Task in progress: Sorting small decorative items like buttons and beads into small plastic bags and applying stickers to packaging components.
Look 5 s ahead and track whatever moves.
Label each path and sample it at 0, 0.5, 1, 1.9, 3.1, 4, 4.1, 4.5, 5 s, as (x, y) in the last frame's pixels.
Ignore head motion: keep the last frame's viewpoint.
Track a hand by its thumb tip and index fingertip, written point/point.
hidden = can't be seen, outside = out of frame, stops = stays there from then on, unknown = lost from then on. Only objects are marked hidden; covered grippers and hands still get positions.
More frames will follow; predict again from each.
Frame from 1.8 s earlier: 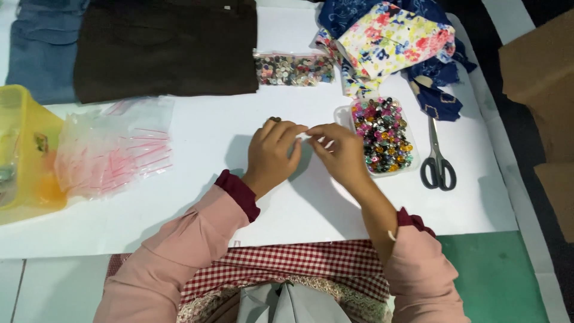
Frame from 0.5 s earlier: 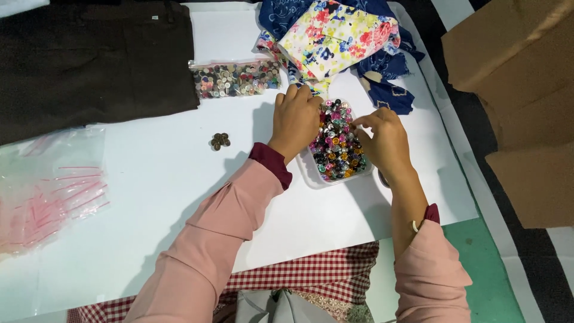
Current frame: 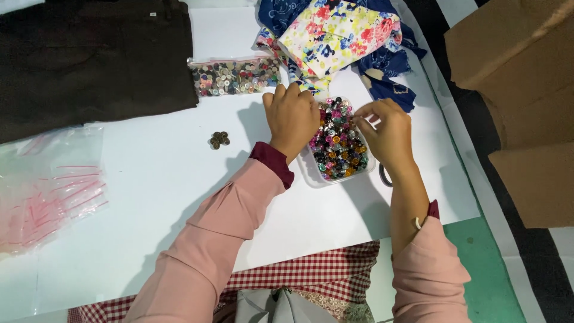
dark round button: hidden (327, 104) (328, 105) (240, 136) hidden hidden hidden hidden hidden
dark round button: hidden hidden (322, 107) (210, 147) hidden hidden hidden hidden hidden
left hand: (314, 104)/(309, 105) (316, 108)/(320, 102) (324, 107)/(321, 107) (211, 149)/(208, 146) (167, 160)/(158, 151) (72, 184)/(53, 153) (78, 183)/(61, 153) (80, 183)/(64, 154) (79, 182)/(69, 156)
right hand: (357, 121)/(358, 115) (334, 104)/(333, 101) (335, 105)/(336, 102) (246, 137)/(243, 132) (206, 146)/(207, 146) (101, 173)/(77, 161) (101, 171)/(81, 163) (103, 173)/(84, 166) (88, 168)/(81, 169)

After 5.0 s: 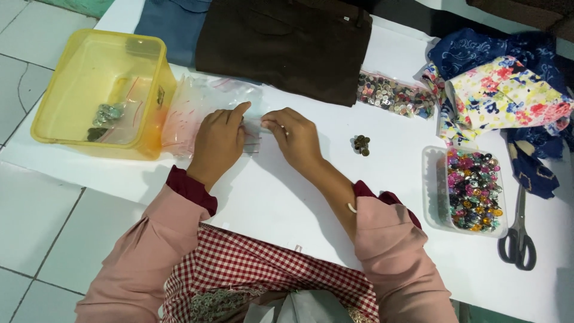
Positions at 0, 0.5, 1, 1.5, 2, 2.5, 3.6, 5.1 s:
small clear zip bag: (255, 126) (337, 124) (361, 130) (353, 132) (352, 136) (348, 139) (350, 130) (347, 136)
left hand: (240, 128)/(248, 105) (332, 132)/(336, 108) (355, 128)/(359, 129) (346, 133)/(344, 132) (363, 145)/(366, 114) (361, 147)/(365, 120) (363, 142)/(355, 117) (358, 145)/(356, 121)
right hand: (266, 121)/(263, 120) (354, 124)/(348, 100) (376, 128)/(373, 102) (359, 132)/(358, 127) (360, 136)/(353, 127) (356, 139)/(357, 130) (365, 142)/(361, 137) (360, 131)/(362, 112)

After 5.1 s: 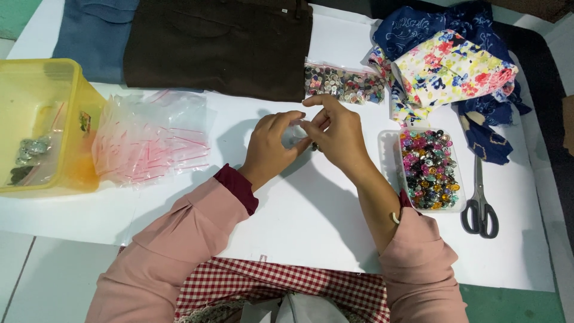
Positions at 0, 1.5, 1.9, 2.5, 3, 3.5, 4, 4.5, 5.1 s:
dark metallic buttons: (315, 147) (315, 147) (315, 147) (315, 147) (315, 147) (315, 147) (315, 145) (317, 111) hidden
left hand: (308, 139)/(301, 116) (312, 135)/(299, 107) (309, 135)/(297, 104) (309, 136)/(297, 105) (311, 136)/(298, 105) (313, 134)/(300, 112) (305, 133)/(297, 114) (307, 136)/(301, 114) (311, 138)/(301, 111)
right hand: (306, 125)/(305, 106) (303, 129)/(294, 106) (329, 134)/(324, 130) (322, 144)/(318, 140) (312, 114)/(314, 102) (315, 108)/(316, 103) (315, 153)/(309, 140) (316, 118)/(315, 105) (296, 127)/(297, 114)

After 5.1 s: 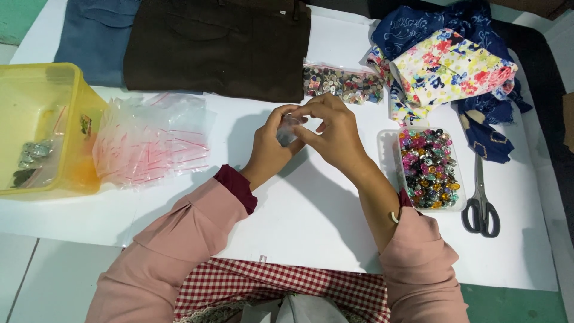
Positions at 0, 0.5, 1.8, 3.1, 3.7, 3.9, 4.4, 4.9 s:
small clear zip bag: (289, 131) (292, 125) outside (44, 133) stops
left hand: (309, 138)/(299, 111) (304, 137)/(300, 109) outside (179, 81)/(187, 91) (405, 165)/(409, 160) (417, 173)/(422, 163) (424, 174)/(428, 166) (422, 175)/(423, 169)
right hand: (294, 127)/(294, 114) (303, 126)/(301, 117) (35, 130)/(20, 135) (202, 121)/(205, 117) (435, 177)/(430, 166) (447, 182)/(443, 171) (434, 183)/(437, 168) (433, 184)/(436, 171)

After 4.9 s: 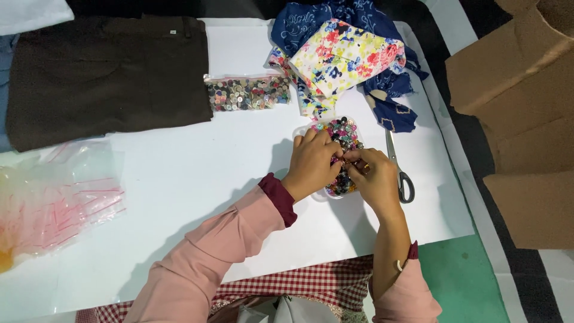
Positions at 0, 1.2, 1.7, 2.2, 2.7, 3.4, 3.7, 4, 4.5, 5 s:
amber button: (338, 159) (237, 157) stops
amber button: (345, 161) (245, 158) stops
amber button: hidden hidden hidden hidden (353, 180) (255, 179) (245, 166) stops
left hand: (337, 162)/(337, 156) (238, 163)/(241, 156) (263, 164)/(270, 152) (332, 179)/(330, 171) (332, 179)/(332, 171) (238, 174)/(242, 167) (237, 173)/(239, 165) (236, 173)/(237, 158) (268, 182)/(273, 172) (341, 181)/(344, 174)
right hand: (348, 168)/(346, 157) (251, 159)/(247, 156) (282, 161)/(277, 152) (359, 187)/(357, 175) (358, 186)/(357, 176) (261, 183)/(253, 178) (251, 168)/(247, 165) (253, 167)/(247, 165) (295, 172)/(289, 167) (365, 177)/(365, 168)

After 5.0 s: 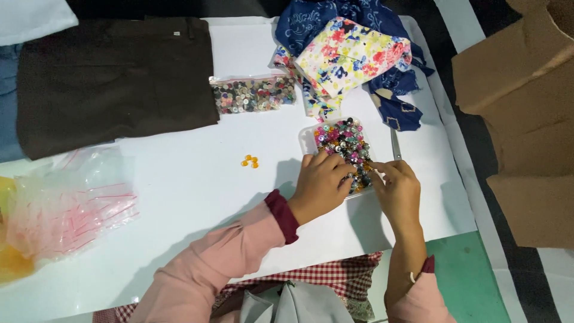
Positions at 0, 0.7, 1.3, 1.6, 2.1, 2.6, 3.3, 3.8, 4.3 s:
amber button: hidden hidden hidden (359, 167) (312, 167) (257, 170) stops
left hand: (349, 180)/(352, 172) (356, 175)/(353, 172) (361, 172)/(356, 168) (355, 170)/(348, 177) (294, 174)/(294, 173) (244, 174)/(242, 168) (273, 175)/(268, 160) (333, 152)/(334, 143) (337, 144)/(338, 140)
right hand: (373, 175)/(372, 166) (369, 175)/(369, 166) (367, 179)/(366, 169) (362, 175)/(364, 167) (309, 168)/(313, 163) (261, 174)/(259, 168) (290, 177)/(287, 167) (379, 172)/(377, 162) (377, 171)/(375, 163)

